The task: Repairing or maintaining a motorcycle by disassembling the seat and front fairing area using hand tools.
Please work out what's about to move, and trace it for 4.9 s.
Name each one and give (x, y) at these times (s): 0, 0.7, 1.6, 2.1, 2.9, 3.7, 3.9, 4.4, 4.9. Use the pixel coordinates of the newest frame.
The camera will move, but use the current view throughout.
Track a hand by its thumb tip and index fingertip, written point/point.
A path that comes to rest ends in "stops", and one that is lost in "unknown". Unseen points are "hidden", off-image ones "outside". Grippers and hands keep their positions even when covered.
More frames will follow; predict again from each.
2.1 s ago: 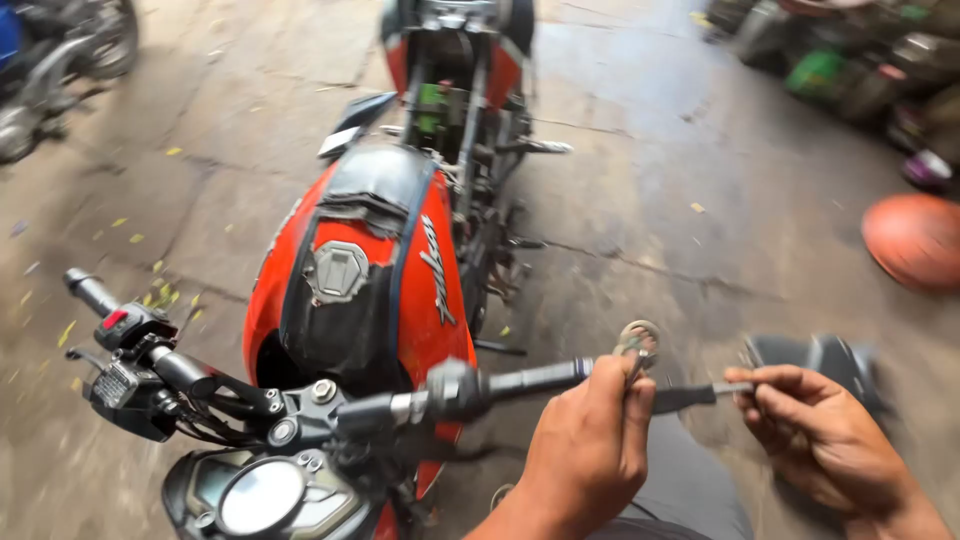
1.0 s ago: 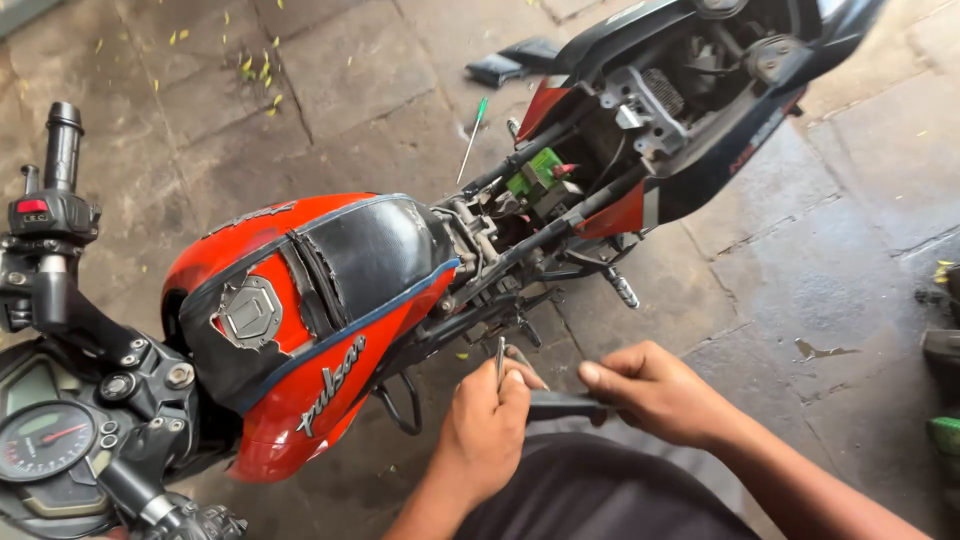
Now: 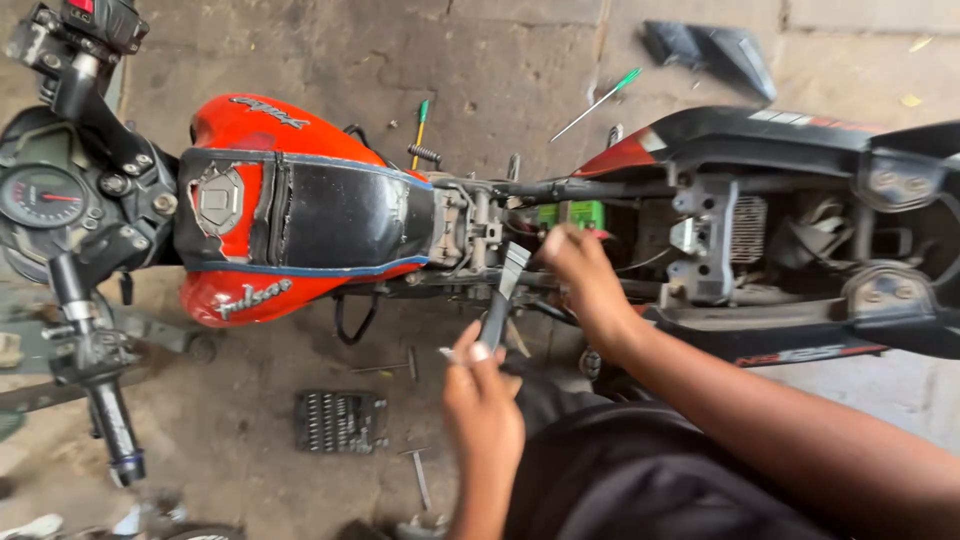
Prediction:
black-handled socket driver: (498, 312) (502, 218) (497, 217) (499, 221) (503, 220) (482, 177) (482, 169) (487, 175) (504, 176)
short steel extension bar: (449, 354) (551, 205) (516, 202) (522, 219) (532, 248) (530, 143) (530, 153) (532, 177) (534, 203)
left hand: (483, 351)/(483, 330) (462, 210)/(457, 197) (464, 220)/(466, 209) (473, 212)/(473, 206) (463, 203)/(461, 193) (453, 179)/(444, 171) (457, 184)/(459, 174) (468, 185)/(476, 181) (462, 171)/(479, 157)
right hand: (573, 227)/(562, 233) (522, 211)/(510, 213) (506, 226)/(497, 209) (531, 228)/(501, 208) (540, 243)/(510, 229) (492, 156)/(483, 167) (479, 163)/(476, 162) (516, 187)/(478, 163) (552, 192)/(532, 190)

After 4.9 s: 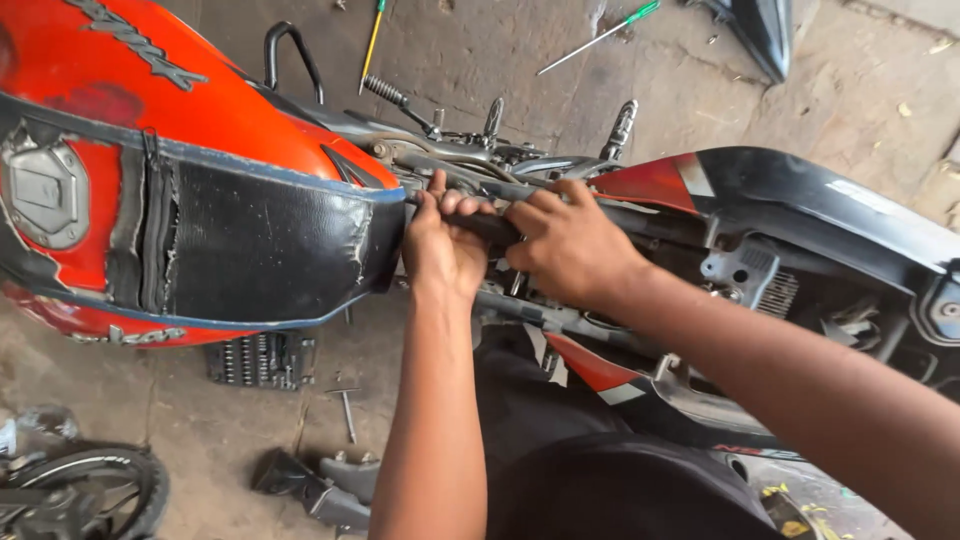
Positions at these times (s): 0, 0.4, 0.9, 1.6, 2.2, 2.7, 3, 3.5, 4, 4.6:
black-handled socket driver: (477, 222) (460, 223) (456, 215) (467, 216) (462, 199) (426, 187) (439, 199) (432, 198) (413, 212) (455, 208)
left hand: (419, 192)/(442, 176) (386, 180)/(414, 187) (385, 183)/(406, 182) (392, 189)/(405, 185) (395, 188)/(397, 171) (387, 178)/(394, 170) (392, 184)/(398, 169) (384, 188)/(384, 180) (378, 198)/(377, 190) (394, 190)/(402, 172)
right hand: (541, 271)/(515, 264) (722, 290)/(720, 271) (753, 275)/(763, 260) (554, 201)/(537, 239) (469, 215)/(465, 214) (466, 222)/(422, 184) (455, 210)/(448, 192) (450, 199)/(454, 207) (435, 243)/(410, 219) (475, 187)/(471, 224)

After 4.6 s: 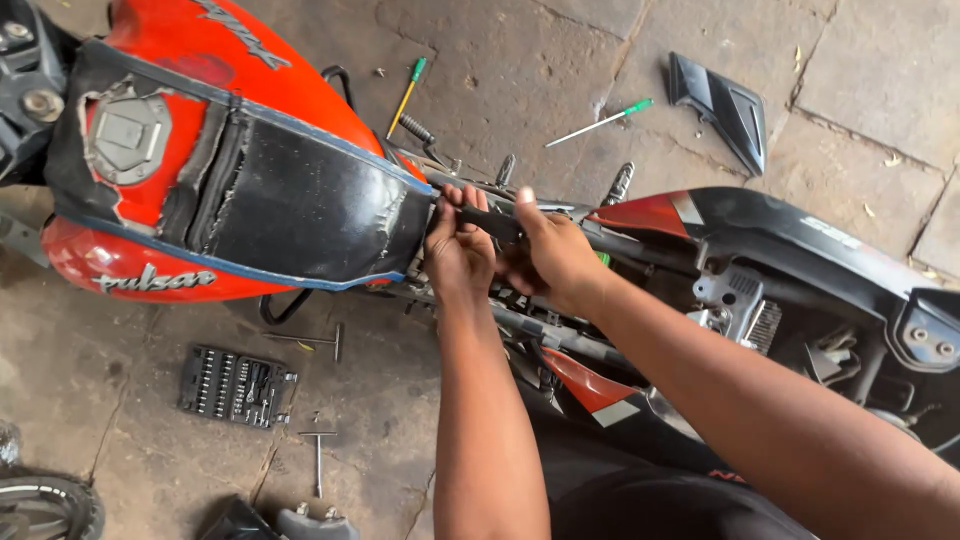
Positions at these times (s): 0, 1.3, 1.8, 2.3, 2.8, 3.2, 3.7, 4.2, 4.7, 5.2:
black-handled socket driver: (490, 224) (495, 218) (489, 208) (506, 222) (488, 209) (524, 218) (526, 245) (470, 288) stops
left hand: (441, 200)/(450, 189) (436, 195)/(445, 189) (439, 191)/(441, 180) (438, 189)/(439, 171) (422, 194)/(428, 172) (423, 194)/(428, 183) (421, 208)/(433, 184) (413, 271)/(420, 253) (411, 271)/(422, 259) (417, 270)/(424, 265)
right hand: (515, 204)/(503, 239) (495, 225)/(506, 208) (505, 209)/(507, 188) (522, 188)/(504, 213) (499, 218)/(491, 213) (537, 229)/(533, 214) (538, 258)/(532, 247) (482, 294)/(476, 285) (472, 286)/(461, 289) (482, 271)/(466, 301)

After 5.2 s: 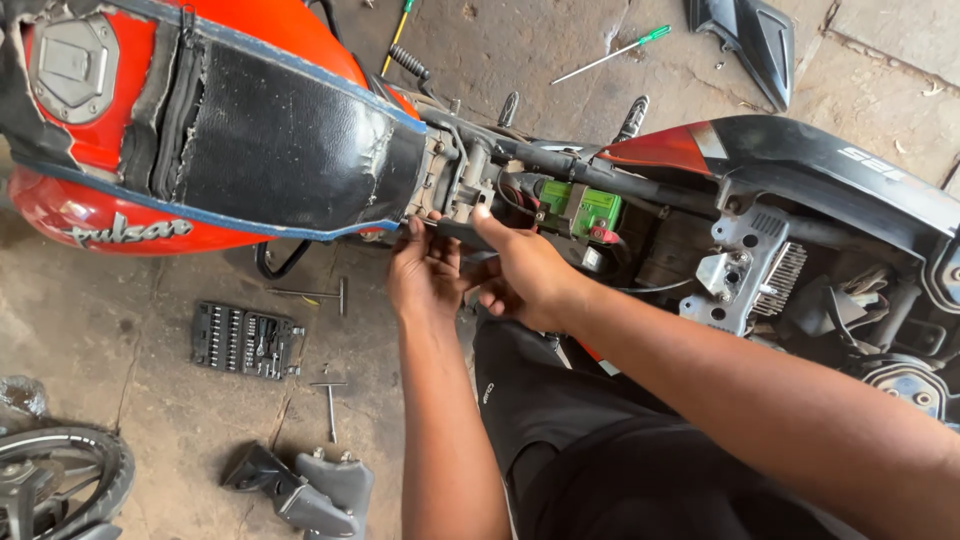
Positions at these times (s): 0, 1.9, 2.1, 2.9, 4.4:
black-handled socket driver: (461, 233) (473, 243) (453, 229) (435, 233) (447, 230)
left hand: (410, 222)/(417, 217) (412, 213)/(416, 205) (409, 216)/(411, 204) (400, 212)/(398, 200) (394, 221)/(378, 218)
right hand: (478, 217)/(462, 250) (471, 231)/(467, 247) (460, 255)/(445, 227) (454, 260)/(428, 231) (441, 229)/(442, 234)

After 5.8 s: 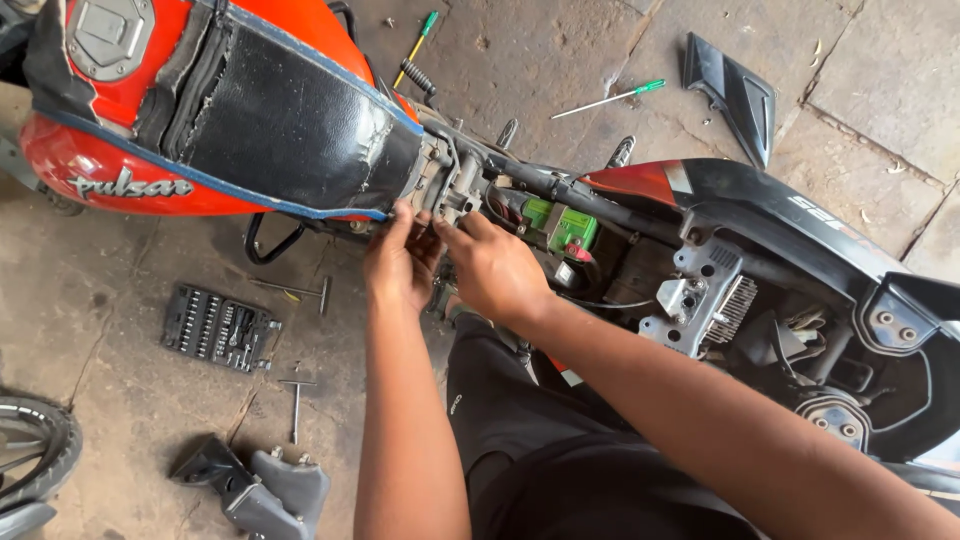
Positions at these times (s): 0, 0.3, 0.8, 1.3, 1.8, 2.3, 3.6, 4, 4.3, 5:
black-handled socket driver: (441, 226) (443, 239) (457, 239) (460, 233) (459, 245) (477, 237) (465, 151) (518, 150) (507, 129) (267, 241)
black tank cover with blue trim: (247, 105) (247, 105) (247, 105) (247, 105) (247, 105) (247, 105) (275, 131) (262, 119) (240, 140) (82, 212)
left hand: (402, 208)/(409, 205) (405, 211)/(413, 206) (410, 221)/(419, 216) (420, 216)/(428, 215) (406, 228)/(386, 221) (416, 220)/(409, 230) (433, 233)/(422, 227) (444, 245)/(447, 236) (412, 264)/(417, 262) outside
right hand: (453, 267)/(441, 223) (456, 261)/(445, 223) (454, 253)/(451, 243) (473, 255)/(468, 227) (462, 258)/(449, 232) (470, 251)/(469, 227) (441, 173)/(446, 157) (489, 169)/(472, 154) (460, 161)/(442, 145) (228, 208)/(227, 178)

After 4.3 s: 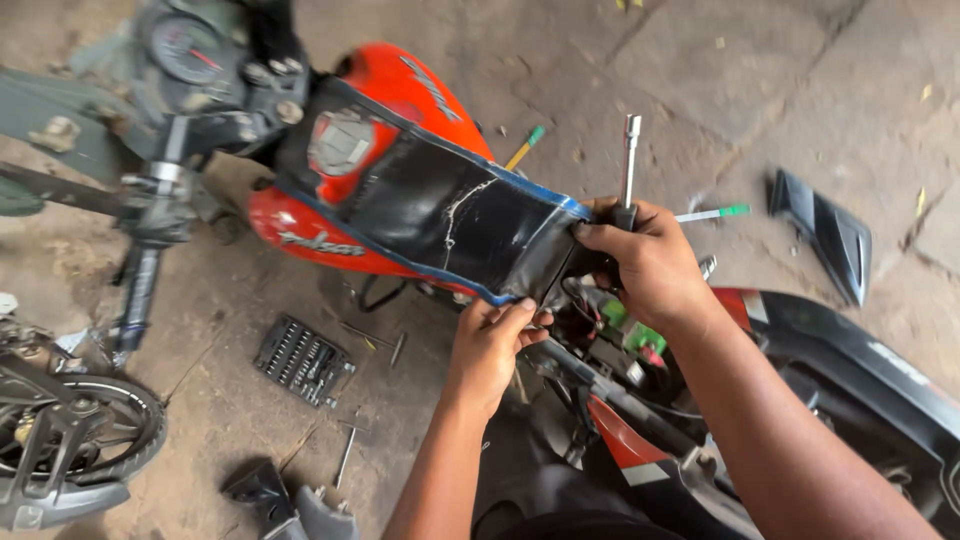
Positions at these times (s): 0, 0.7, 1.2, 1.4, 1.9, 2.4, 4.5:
black-handled socket driver: (626, 213) (463, 269) (260, 70) (254, 53) (249, 66) (469, 297) hidden
black tank cover with blue trim: (427, 195) (295, 236) (161, 65) (153, 73) (157, 84) (169, 99) (169, 99)
left hand: (523, 306)/(525, 305) (226, 186)/(214, 156) (130, 92)/(140, 85) (98, 98)/(72, 76) (129, 119)/(98, 80) (263, 210)/(273, 187) (310, 512)/(319, 513)
right hand: (583, 231)/(570, 218) (436, 242)/(438, 222) (226, 63)/(231, 42) (224, 56)/(233, 42) (230, 78)/(242, 73) (437, 306)/(455, 287) (427, 447)/(425, 438)

